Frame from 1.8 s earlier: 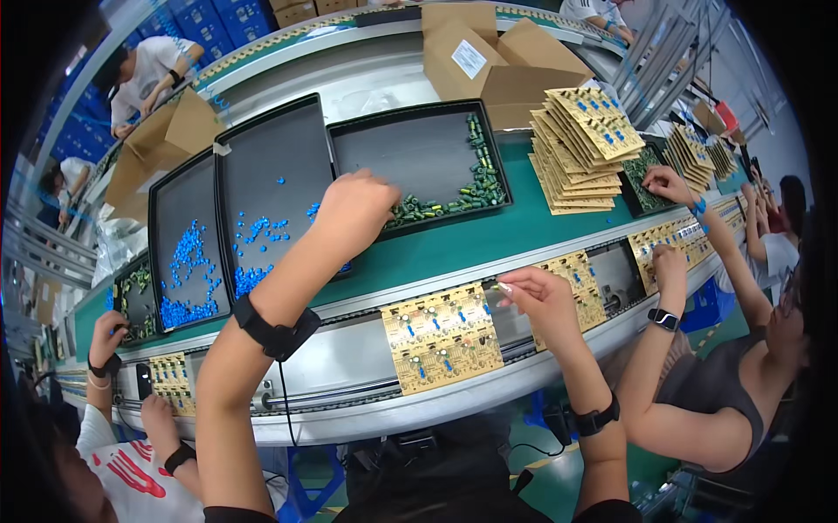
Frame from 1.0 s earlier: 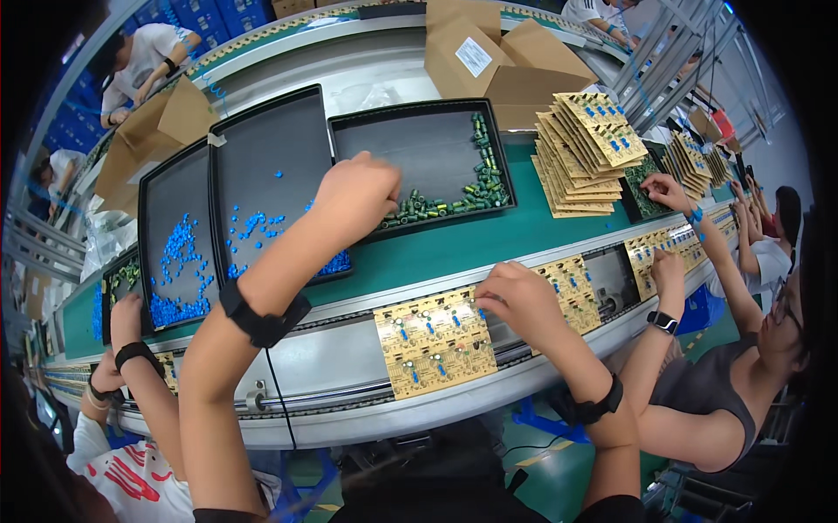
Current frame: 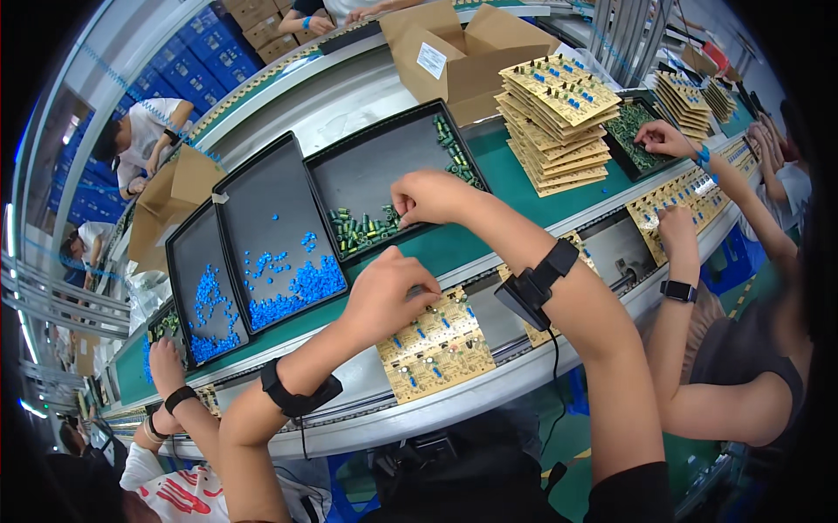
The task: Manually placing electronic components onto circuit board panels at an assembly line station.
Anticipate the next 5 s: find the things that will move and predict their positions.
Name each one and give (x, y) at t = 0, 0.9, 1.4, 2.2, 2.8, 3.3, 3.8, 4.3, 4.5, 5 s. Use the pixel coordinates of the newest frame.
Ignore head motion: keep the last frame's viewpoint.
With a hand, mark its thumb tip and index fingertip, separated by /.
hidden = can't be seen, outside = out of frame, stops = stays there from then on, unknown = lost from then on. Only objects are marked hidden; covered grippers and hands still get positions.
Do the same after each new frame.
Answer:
green cylindrical capacitor: hidden (397, 241) (477, 299) (481, 336) (474, 343) hidden hidden hidden hidden hidden
green cylindrical capacitor: hidden hidden hidden hidden (383, 271) (389, 321) hidden hidden hidden hidden
left hand: (431, 300)/(434, 293) (398, 285)/(408, 270) (383, 234)/(381, 228) (403, 226)/(400, 220) (373, 266)/(391, 271) (387, 329)/(391, 319) (429, 355)/(426, 344) (425, 359)/(425, 356) (421, 361)/(421, 359) (340, 310)/(330, 311)
right hand: (407, 231)/(408, 213) (406, 242)/(406, 235) (484, 300)/(473, 290) (491, 344)/(486, 334) (481, 348)/(479, 339) (459, 312)/(458, 293) (334, 278)/(326, 260) (324, 266)/(321, 269) (316, 261)/(314, 265) (302, 245)/(301, 246)

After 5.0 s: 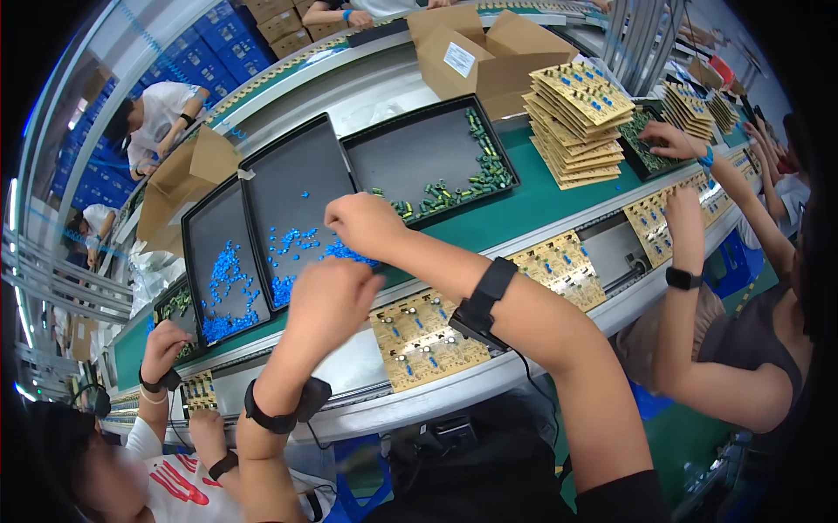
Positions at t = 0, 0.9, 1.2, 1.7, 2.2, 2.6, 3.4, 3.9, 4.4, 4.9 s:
blue disc capacitor: (327, 225) (443, 293) (480, 333) (477, 345) (463, 357) (461, 356) hidden hidden hidden hidden
blue disc capacitor: hidden (388, 258) (408, 267) (413, 263) (409, 259) (407, 256) (403, 272) (398, 283) hidden hidden
left hand: (376, 285)/(364, 286) (384, 259)/(383, 253) (402, 268)/(403, 261) (411, 269)/(412, 264) unknown
right hand: (335, 222)/(333, 223) (450, 303)/(443, 293) (492, 339)/(481, 329) (482, 351)/(479, 338) (470, 361)/(467, 350) (466, 362)/(463, 351) (466, 364)/(469, 363) (459, 365)/(464, 364) (453, 367)/(456, 366) (446, 370)/(450, 365)

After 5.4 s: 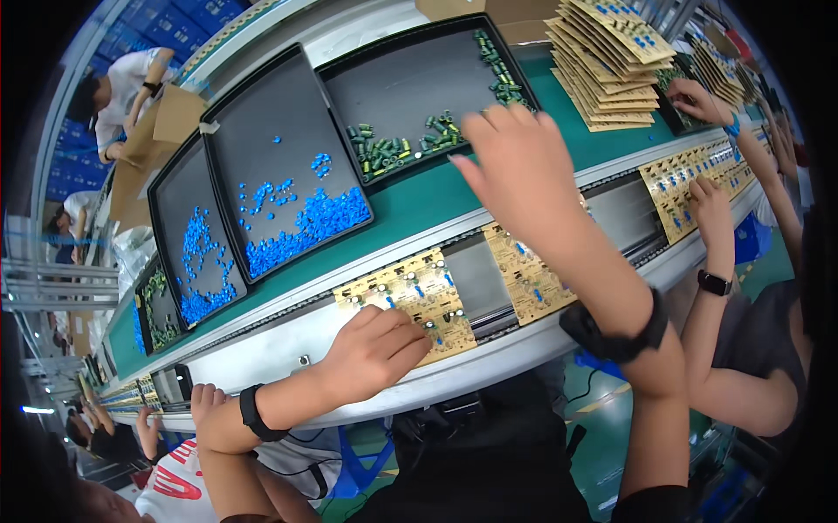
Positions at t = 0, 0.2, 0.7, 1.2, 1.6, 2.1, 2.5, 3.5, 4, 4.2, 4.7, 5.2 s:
green cylindrical capacitor: hidden hidden hidden hidden hidden (399, 117) (413, 140) (482, 281) (529, 284) (551, 245) (558, 225) (536, 224)
left hand: (411, 359)/(425, 344) (413, 354)/(427, 345) (409, 353)/(426, 348) (410, 357)/(417, 347) (408, 356)/(412, 348) (402, 361)/(420, 342) (399, 356)/(419, 340) (402, 355)/(419, 345) (411, 342)/(422, 329) (419, 240)/(424, 232) (417, 146)/(422, 144) (417, 139)/(421, 135)
right hand: (464, 164)/(472, 139) (434, 138)/(441, 125) (435, 142)/(426, 138) (423, 145)/(411, 144) (419, 148)/(408, 146) (411, 123)/(409, 118) (420, 145)/(426, 134) (496, 288)/(489, 275) (540, 292)/(532, 274) (558, 254)/(548, 241) (566, 232)/(554, 215) (549, 233)/(539, 221)

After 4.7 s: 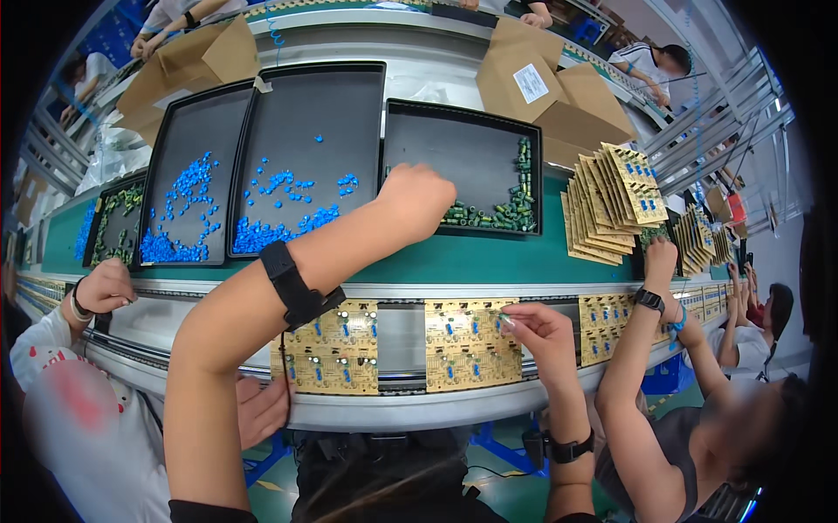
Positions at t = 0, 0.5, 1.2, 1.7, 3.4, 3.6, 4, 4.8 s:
green cylindrical capacitor: (504, 318) (487, 311) hidden hidden hidden hidden hidden hidden
green cylindrical capacitor: hidden hidden (438, 240) (435, 259) hidden hidden hidden hidden
green cylindrical capacitor: hidden hidden hidden hidden hidden (443, 196) (477, 308) (450, 356)
left hand: (422, 209)/(426, 209) (426, 204)/(430, 202) (433, 245)/(438, 235) (429, 252)/(441, 256) (416, 318)/(416, 311) (413, 321)/(416, 312) (405, 199)/(413, 199) (428, 205)/(435, 205)
right hand: (509, 325)/(504, 310) (494, 321)/(491, 310) (475, 320)/(469, 311) (464, 317)/(455, 312) (440, 201)/(452, 197) (448, 206)/(454, 196) (482, 311)/(469, 302) (456, 364)/(457, 354)

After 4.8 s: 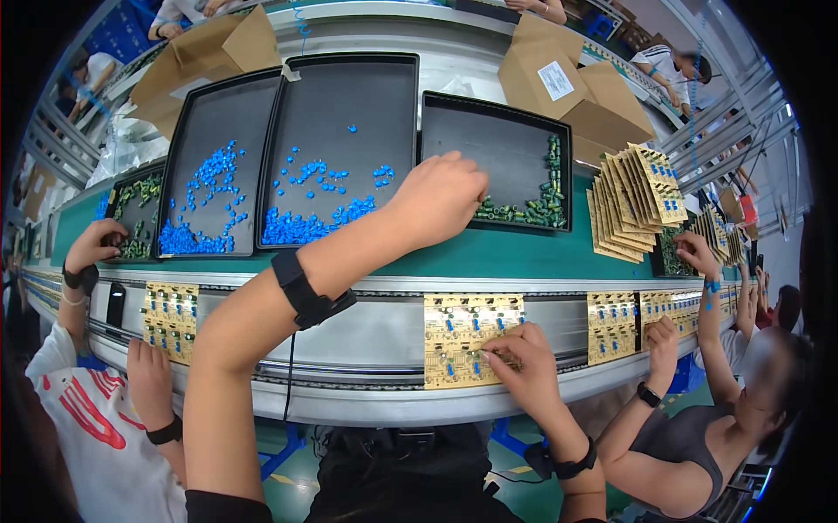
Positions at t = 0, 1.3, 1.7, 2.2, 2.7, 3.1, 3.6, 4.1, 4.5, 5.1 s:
green cylindrical capacitor: hidden (444, 333) (428, 345) (424, 350) hidden hidden hidden hidden hidden hidden
green cylindrical capacitor: hidden hidden hidden (471, 180) (511, 287) (509, 302) (503, 306) (485, 308) hidden hidden
green cylindrical capacitor: hidden hidden hidden hidden hidden hidden hidden (455, 216) (435, 263) (462, 297)
left hand: (466, 199)/(472, 199) (437, 333)/(443, 329) (421, 346)/(420, 339) (418, 351)/(414, 346) (448, 250)/(450, 236) (440, 206)/(447, 197) (466, 193)/(473, 181) (453, 223)/(452, 211) (431, 249)/(439, 263) (454, 297)/(463, 294)
right hand: (489, 358)/(491, 348) (479, 210)/(488, 190) (456, 205)/(466, 192) (473, 184)/(478, 179) (513, 290)/(506, 285) (515, 304)/(508, 296) (506, 310)/(508, 304) (489, 307)/(500, 301) (451, 209)/(459, 195) (481, 197)/(483, 192)

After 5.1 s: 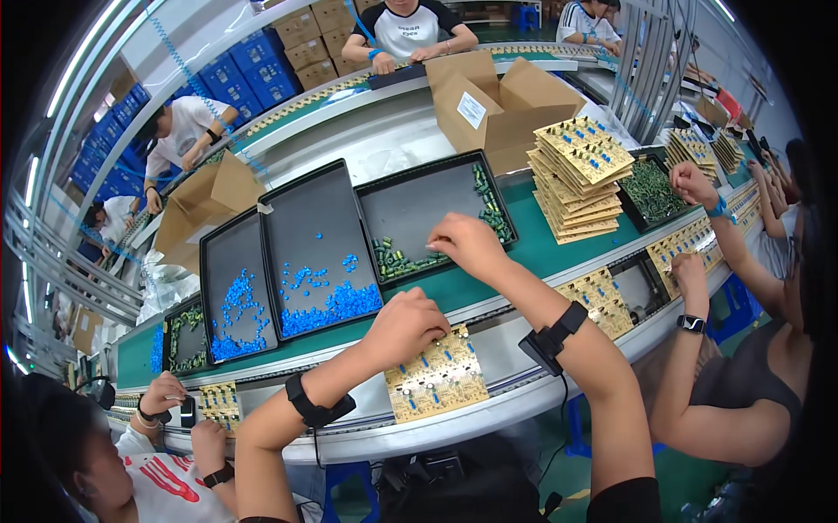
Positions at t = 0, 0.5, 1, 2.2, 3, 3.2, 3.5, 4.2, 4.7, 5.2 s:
green cylindrical capacitor: hidden (432, 242) (464, 310) (477, 371) (461, 376) hidden hidden hidden hidden hidden
green cylindrical capacitor: hidden hidden hidden hidden (416, 313) (408, 326) (429, 364) hidden hidden hidden
left hand: (437, 336)/(444, 331) (433, 347)/(440, 342) (401, 286)/(409, 277) (425, 265)/(425, 255) (409, 313)/(419, 309) (401, 326)/(409, 321) (421, 367)/(428, 360) (422, 388)/(428, 384) (413, 399)/(416, 392) (313, 321)/(306, 321)
right hand: (434, 247)/(435, 242) (435, 247)/(436, 235) (471, 311)/(470, 309) (484, 376)/(482, 369) (467, 384)/(468, 374) (466, 380)/(466, 369) (381, 287)/(374, 280) (360, 299)/(359, 295) (341, 308)/(341, 302) (335, 286)/(339, 282)

